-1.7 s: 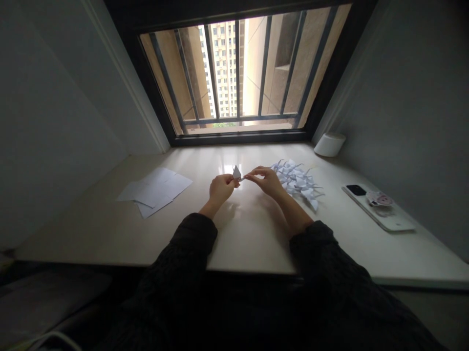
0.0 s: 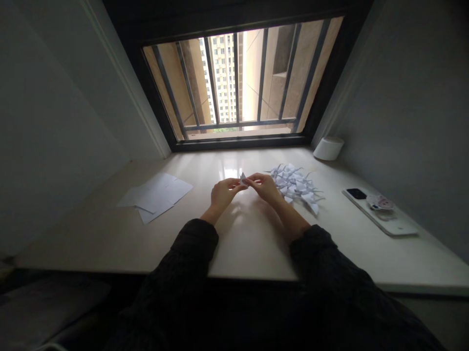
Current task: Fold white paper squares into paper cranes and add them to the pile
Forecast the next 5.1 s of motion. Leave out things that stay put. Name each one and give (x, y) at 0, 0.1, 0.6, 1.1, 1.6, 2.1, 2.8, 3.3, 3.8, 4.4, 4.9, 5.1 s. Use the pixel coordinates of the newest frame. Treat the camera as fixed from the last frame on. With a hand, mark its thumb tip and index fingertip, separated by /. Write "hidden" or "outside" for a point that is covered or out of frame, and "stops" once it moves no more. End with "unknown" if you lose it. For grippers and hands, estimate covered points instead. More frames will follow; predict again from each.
left hand: (244, 185)/(242, 182) (240, 181)/(239, 178) (239, 178)/(238, 176) (237, 178)/(238, 177) (233, 176)/(234, 175) (237, 179)/(237, 177) (235, 180)/(235, 179) (237, 180)/(236, 179) (233, 174)/(231, 173) (234, 175)/(234, 174) (231, 174)/(231, 174) (240, 179)/(240, 178)
right hand: (243, 180)/(244, 183) (242, 180)/(244, 184) (240, 183)/(241, 185) (237, 189)/(239, 189) (239, 185)/(240, 187) (239, 185)/(241, 187) (241, 185)/(242, 186) stops

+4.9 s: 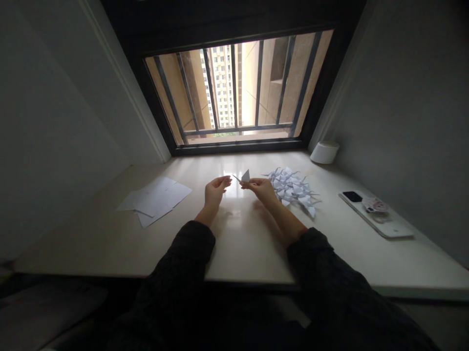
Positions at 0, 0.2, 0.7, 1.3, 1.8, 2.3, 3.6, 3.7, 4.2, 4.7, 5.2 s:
white paper crane: (245, 177) (243, 179) (238, 176) (239, 181) (240, 181) (237, 181) (237, 184) stops
left hand: (228, 177)/(229, 177) (238, 182)/(238, 182) (238, 183)/(237, 184) (236, 185)/(236, 187) (237, 184)/(237, 186) (241, 182)/(242, 185) (236, 183)/(236, 189) stops

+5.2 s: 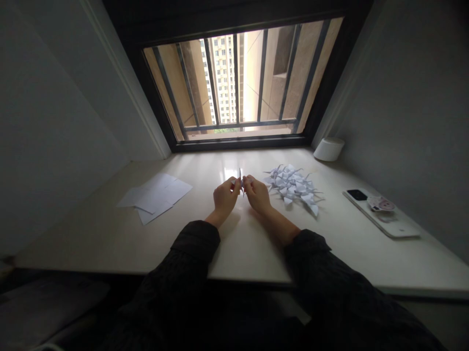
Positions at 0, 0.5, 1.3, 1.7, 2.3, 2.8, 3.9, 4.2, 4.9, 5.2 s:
white paper crane: (242, 181) (241, 180) (240, 178) (239, 177) (243, 179) (247, 180) (246, 182) (247, 184) stops
left hand: (240, 179)/(240, 189) (237, 176)/(239, 188) (233, 174)/(235, 185) (230, 173)/(235, 185) (229, 172)/(240, 183) (249, 187)/(245, 177) (246, 185)/(245, 178) (247, 186)/(245, 181) stops
right hand: (244, 178)/(245, 189) (247, 175)/(246, 189) (248, 173)/(245, 188) (247, 172)/(246, 188) (250, 170)/(252, 184) (246, 174)/(247, 184) (246, 181)/(243, 173) (249, 180)/(244, 174) (253, 178)/(248, 181) (252, 180)/(251, 186)

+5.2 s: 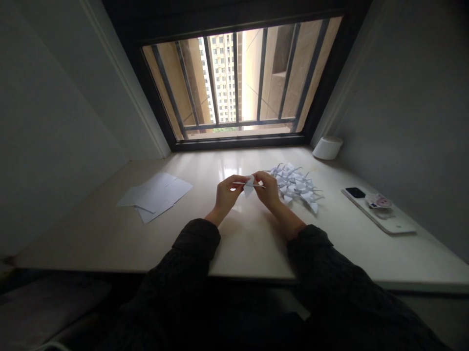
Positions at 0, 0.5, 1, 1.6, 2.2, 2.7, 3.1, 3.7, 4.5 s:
white paper crane: (249, 184) (247, 183) (237, 177) (242, 178) (240, 178) (239, 177) (239, 178) stops
left hand: (248, 185)/(247, 181) (247, 185)/(246, 179) (235, 178)/(234, 172) (241, 181)/(240, 175) (239, 181)/(239, 174) (237, 181)/(239, 175) (235, 181)/(237, 173) (236, 181)/(238, 175) (237, 181)/(239, 171)
right hand: (252, 179)/(251, 185) (251, 181)/(253, 190) (247, 171)/(241, 184) (241, 180)/(242, 186) (240, 180)/(242, 189) (238, 184)/(239, 187) (237, 185)/(238, 187) (236, 189)/(238, 188) (250, 173)/(247, 174)

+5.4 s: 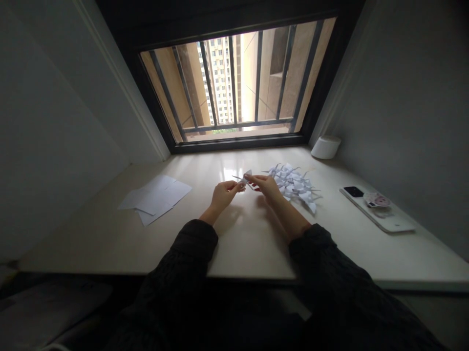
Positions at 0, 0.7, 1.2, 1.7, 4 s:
white paper crane: (245, 178) (245, 179) (245, 179) (236, 172) (285, 159)
left hand: (244, 184)/(243, 189) (242, 181)/(243, 185) (244, 182)/(244, 187) (235, 177)/(236, 180) (241, 182)/(237, 174)
right hand: (246, 174)/(247, 181) (249, 171)/(249, 180) (249, 170)/(253, 182) (242, 179)/(244, 177) (294, 156)/(298, 156)

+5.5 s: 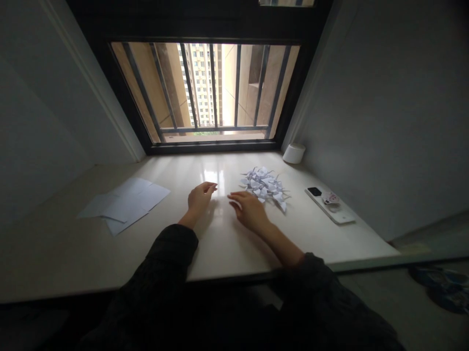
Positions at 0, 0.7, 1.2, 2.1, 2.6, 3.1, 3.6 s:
smartphone in a white case: (329, 205) (329, 205) (328, 200) (334, 191) stops
right hand: (234, 202)/(229, 199) (300, 213)/(308, 205) (311, 199)/(320, 192) (332, 196)/(335, 189) (348, 195)/(339, 189) stops

